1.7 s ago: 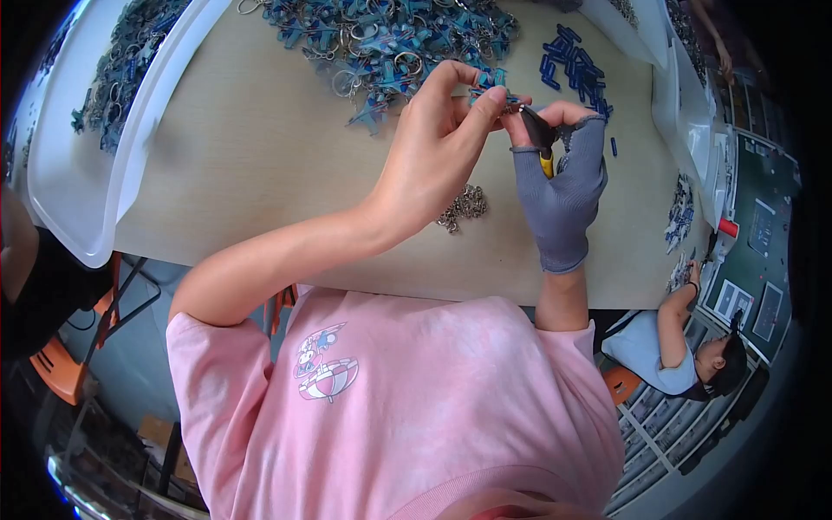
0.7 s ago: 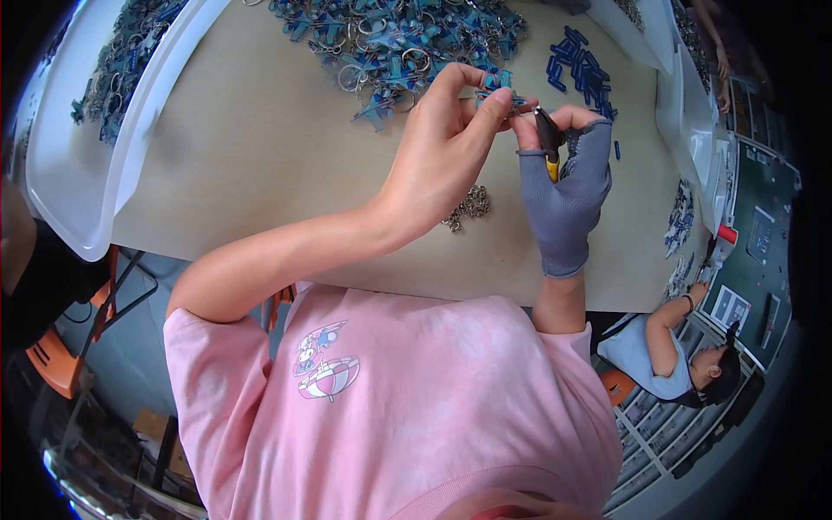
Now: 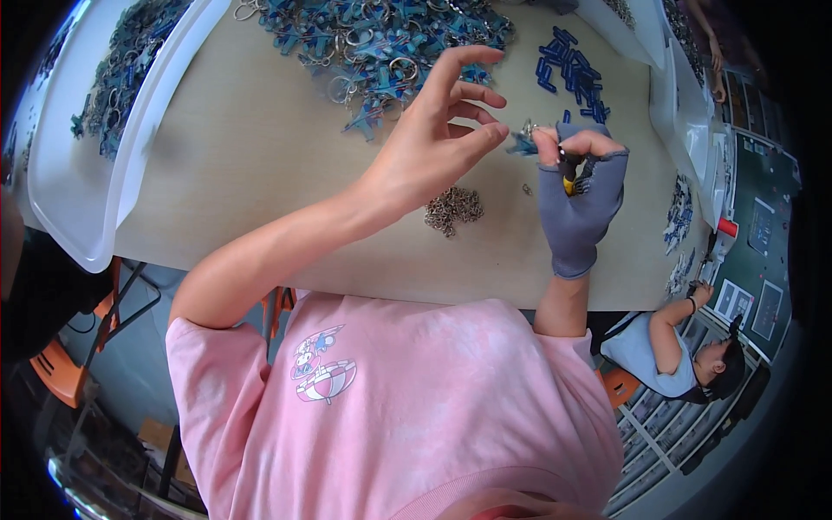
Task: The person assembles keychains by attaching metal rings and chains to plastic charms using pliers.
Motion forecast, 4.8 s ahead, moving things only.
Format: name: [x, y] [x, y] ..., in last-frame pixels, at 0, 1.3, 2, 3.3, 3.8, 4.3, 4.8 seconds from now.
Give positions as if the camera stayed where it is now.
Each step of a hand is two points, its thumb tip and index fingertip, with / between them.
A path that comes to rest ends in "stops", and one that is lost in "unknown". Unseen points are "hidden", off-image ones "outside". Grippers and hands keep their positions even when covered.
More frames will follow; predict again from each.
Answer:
yellow-handled pliers: [569, 168] [571, 133] [561, 164] [553, 163] [615, 171] [580, 197] [545, 164]
blue airplane charm keychain: [526, 139] [489, 137] [492, 138] [494, 139] [488, 128] [499, 130] [497, 134]
small dark blue tag: hidden hidden [523, 145] [524, 145] [511, 132] [518, 134] [524, 149]
left hand: [508, 108]/[492, 72] [498, 137]/[500, 126] [504, 140]/[509, 127] [506, 145]/[515, 130] [496, 116]/[503, 111] [499, 123]/[504, 112] [505, 136]/[511, 118]
right hand: [530, 141]/[561, 140] [553, 131]/[564, 129] [533, 154]/[538, 140] [526, 159]/[538, 145] [596, 159]/[595, 140] [566, 192]/[582, 176] [546, 175]/[563, 154]

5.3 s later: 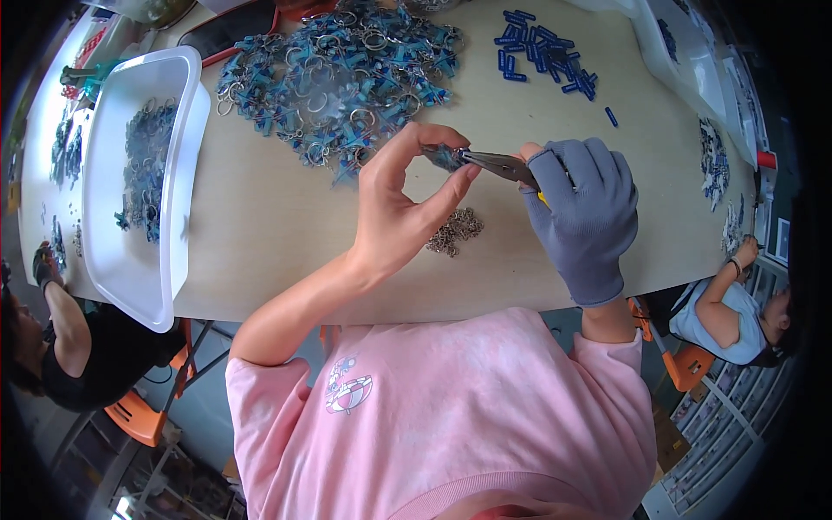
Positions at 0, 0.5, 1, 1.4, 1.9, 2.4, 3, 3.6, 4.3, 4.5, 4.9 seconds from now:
yellow-handled pliers: [515, 169] [509, 174] [517, 183] [519, 176] [526, 175] [543, 173] [538, 179] [540, 189] [544, 184] [546, 184] [562, 184]
blue airplane charm keychain: [445, 157] [431, 161] [436, 170] [441, 177] [451, 170] [464, 173] [466, 178] [469, 188] [477, 179] stops
small dark blue tag: hidden hidden hidden hidden hidden [482, 166] hidden hidden hidden hidden [497, 176]
left hand: [470, 175]/[455, 146] [443, 165]/[444, 136] [456, 170]/[457, 148] [464, 178]/[462, 157] [473, 182]/[462, 165] [486, 183]/[474, 171] [485, 201]/[476, 186] [494, 213]/[485, 196] [499, 189]/[485, 175] [502, 190]/[487, 176] [494, 191]/[488, 178]
right hand: [529, 163]/[538, 167] [523, 178]/[531, 170] [508, 197]/[517, 165] [525, 187]/[529, 158] [533, 178]/[537, 159] [543, 181]/[550, 157] [548, 185]/[550, 170] [554, 186]/[561, 178] [562, 193]/[564, 178] [567, 192]/[566, 174] [563, 189]/[564, 171]

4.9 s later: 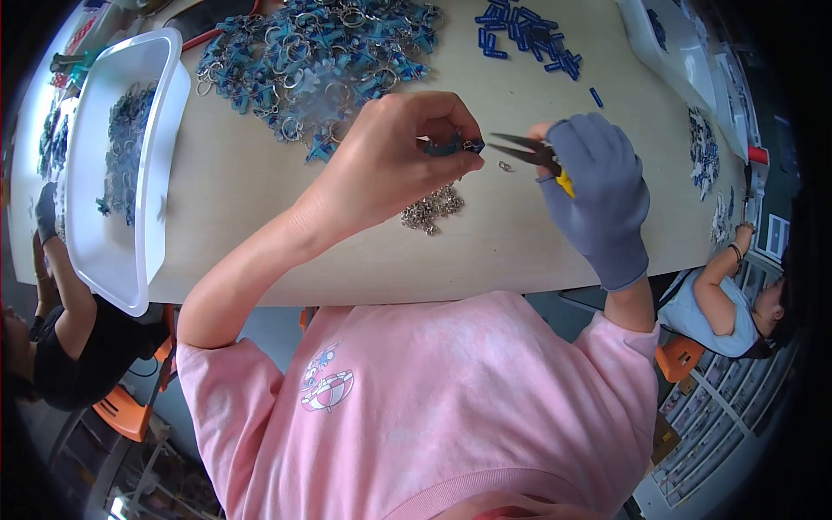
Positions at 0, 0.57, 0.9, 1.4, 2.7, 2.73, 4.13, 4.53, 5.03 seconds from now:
yellow-handled pliers: [543, 156] [555, 129] [544, 131] [529, 150] [537, 126] [539, 120] [540, 81] [553, 100] [578, 113]
blue airplane charm keychain: hidden hidden hidden hidden [440, 77] [444, 78] [473, 94] [480, 119] [448, 159]
left hand: [472, 160]/[465, 148] [240, 107]/[234, 75] [382, 86]/[383, 78] [308, 26]/[317, 21] [399, 44]/[408, 39] [402, 43]/[410, 38] [479, 118]/[481, 52] [481, 130]/[481, 110] [452, 140]/[459, 148]
right hand: [545, 161]/[545, 141] [545, 130]/[548, 114] [532, 137]/[544, 122] [509, 156]/[514, 143] [516, 148]/[527, 147] [511, 145]/[524, 143] [486, 98]/[501, 66] [498, 109]/[517, 91] [552, 111]/[562, 101]

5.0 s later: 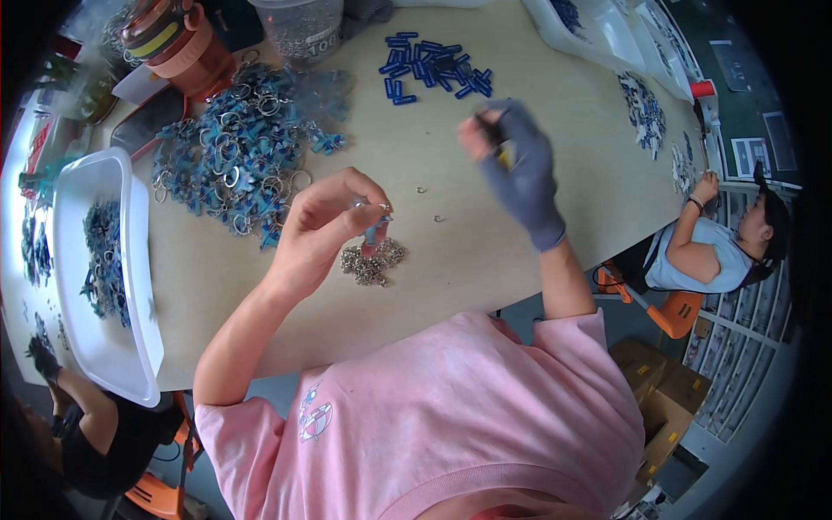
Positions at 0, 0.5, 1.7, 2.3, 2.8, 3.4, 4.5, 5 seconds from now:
yellow-handled pliers: [494, 138] [519, 119] [441, 161] [437, 163] [432, 166] [437, 176] [440, 169] [435, 188]
blue airplane charm keychain: [376, 226] [377, 203] [363, 195] [355, 191] [360, 203] [360, 188] stops
small dark blue tag: [500, 115] [486, 120] [399, 187] stops
left hand: [375, 209]/[383, 213] [379, 190]/[383, 191] [391, 200]/[392, 196] [383, 193]/[383, 181] [380, 198]/[383, 184] stops
right hand: [468, 144]/[477, 131] [493, 124]/[499, 123] [415, 181]/[423, 179] [402, 187]/[412, 176] [405, 185]/[413, 172] [410, 194]/[412, 169] [410, 186]/[418, 175] [430, 201]/[420, 172]

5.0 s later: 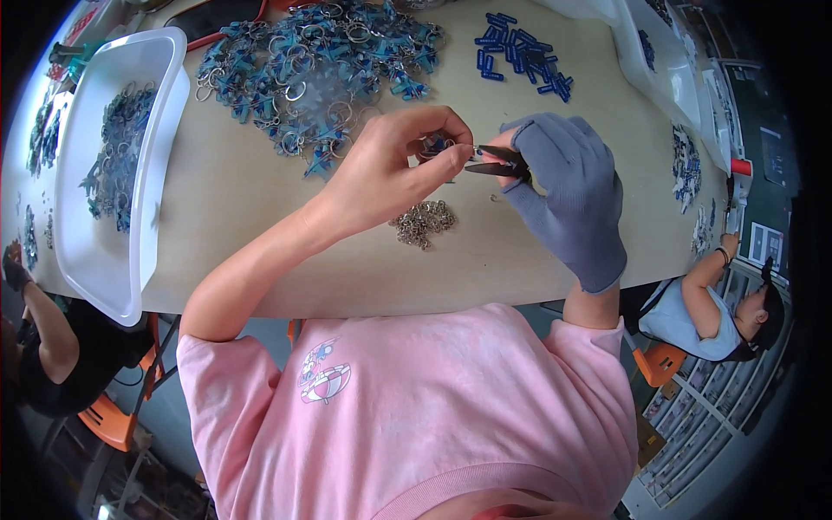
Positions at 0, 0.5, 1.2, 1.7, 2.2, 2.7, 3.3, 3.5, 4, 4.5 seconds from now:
yellow-handled pliers: [515, 164] [536, 171] [540, 153] [543, 150] [556, 151] [617, 163] [540, 188] [535, 187] stops
blue airplane charm keychain: [438, 144] [447, 154] [446, 148] [450, 147] [442, 147] [447, 153] [453, 173] [451, 171] [448, 166] [443, 165]
small dark blue tag: [480, 151] [492, 163] [492, 157] [495, 153] [490, 147] [493, 158] [498, 181] stops
left hand: [463, 152]/[461, 149] [471, 165]/[473, 160] [470, 162]/[476, 157] [475, 157]/[483, 153] [471, 158]/[475, 154] [476, 167]/[472, 164] [479, 187]/[479, 182] [473, 187]/[479, 180] [470, 182]/[475, 177] [469, 178]/[475, 167]
right hand: [503, 175]/[508, 143] [509, 187]/[514, 153] [501, 159]/[507, 153] [505, 152]/[510, 145] [554, 159]/[567, 134] [605, 168]/[597, 163] [529, 200]/[556, 162] [526, 197]/[555, 162] [528, 197]/[557, 164] [520, 206]/[552, 170]

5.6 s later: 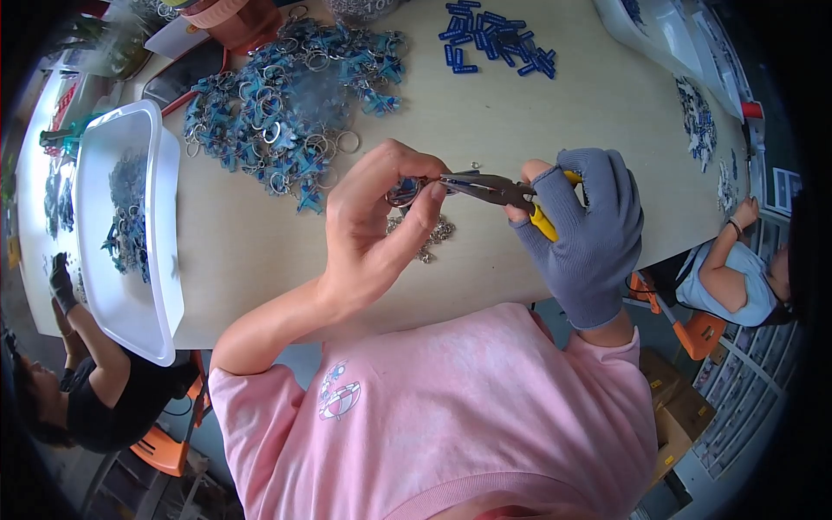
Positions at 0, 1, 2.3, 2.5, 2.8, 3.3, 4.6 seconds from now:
yellow-handled pliers: [515, 195] [544, 123] [498, 136] [485, 118] [480, 107] [480, 108] [495, 219]
blue airplane charm keychain: hidden hidden [416, 125] [425, 122] [435, 111] [446, 117] [455, 202]
left hand: [436, 191]/[439, 177] [194, 177]/[179, 139] [393, 60]/[396, 72] [405, 71]/[410, 66] [418, 78]/[416, 62] [416, 93]/[424, 74] [459, 171]/[480, 193]
right hand: [509, 206]/[536, 172] [541, 133]/[540, 114] [481, 143]/[483, 124] [462, 133]/[463, 111] [459, 124]/[465, 100] [470, 118]/[473, 98] [496, 187]/[490, 166]

